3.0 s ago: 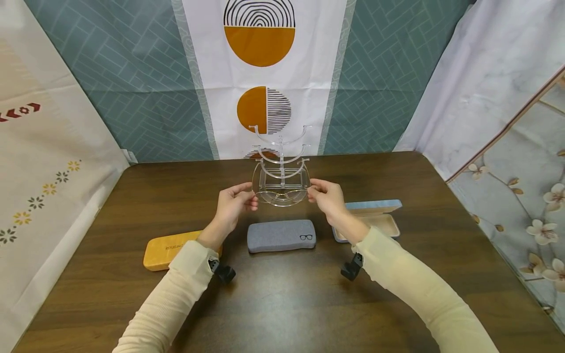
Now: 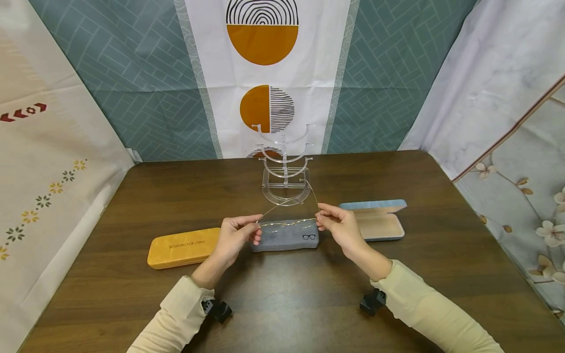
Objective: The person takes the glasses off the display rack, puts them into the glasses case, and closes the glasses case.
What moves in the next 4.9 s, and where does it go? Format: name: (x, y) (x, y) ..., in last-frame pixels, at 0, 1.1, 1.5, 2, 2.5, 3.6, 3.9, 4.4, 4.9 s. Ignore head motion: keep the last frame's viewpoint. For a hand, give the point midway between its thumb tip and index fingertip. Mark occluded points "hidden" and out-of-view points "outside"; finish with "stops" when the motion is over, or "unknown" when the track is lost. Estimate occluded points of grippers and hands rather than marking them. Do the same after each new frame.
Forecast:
thin gold wire-frame glasses: (288, 225) (287, 224) (287, 224) (287, 225) (288, 225) (287, 224) (288, 225) (293, 226) (301, 228)
left hand: (257, 222) (258, 223) (259, 224) (258, 225) (258, 225) (256, 223) (258, 223) (264, 226) (276, 236)
right hand: (316, 212) (316, 211) (316, 211) (314, 212) (312, 215) (309, 216) (312, 216) (317, 217) (327, 220)

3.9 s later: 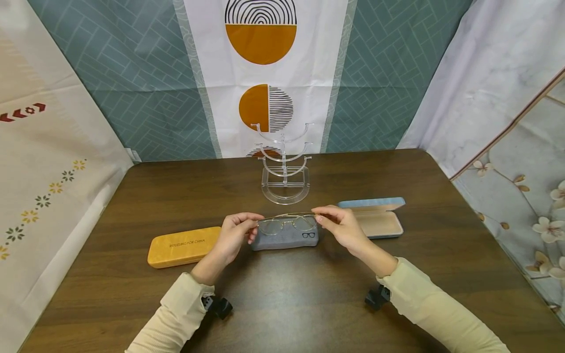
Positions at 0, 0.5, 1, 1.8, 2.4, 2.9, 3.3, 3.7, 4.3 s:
thin gold wire-frame glasses: (288, 224) (292, 224) (300, 226) (317, 223) (331, 223) (339, 220) (345, 219) (353, 219) (363, 220)
left hand: (257, 221) (263, 224) (276, 234) (292, 230) (305, 229) (314, 227) (323, 224) (330, 223) (339, 224)
right hand: (312, 215) (316, 215) (326, 218) (340, 226) (354, 227) (361, 224) (369, 222) (376, 219) (385, 221)

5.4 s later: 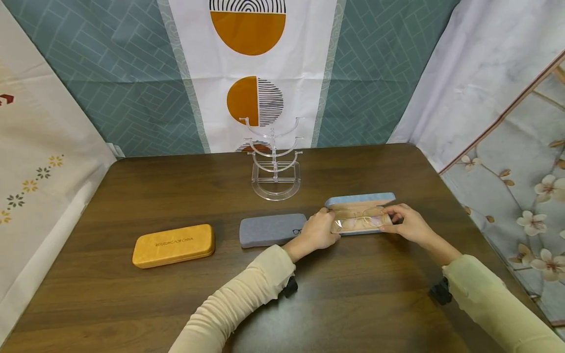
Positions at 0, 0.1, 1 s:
left hand: (335, 229) (337, 227) (327, 197)
right hand: (379, 221) (379, 220) (392, 196)

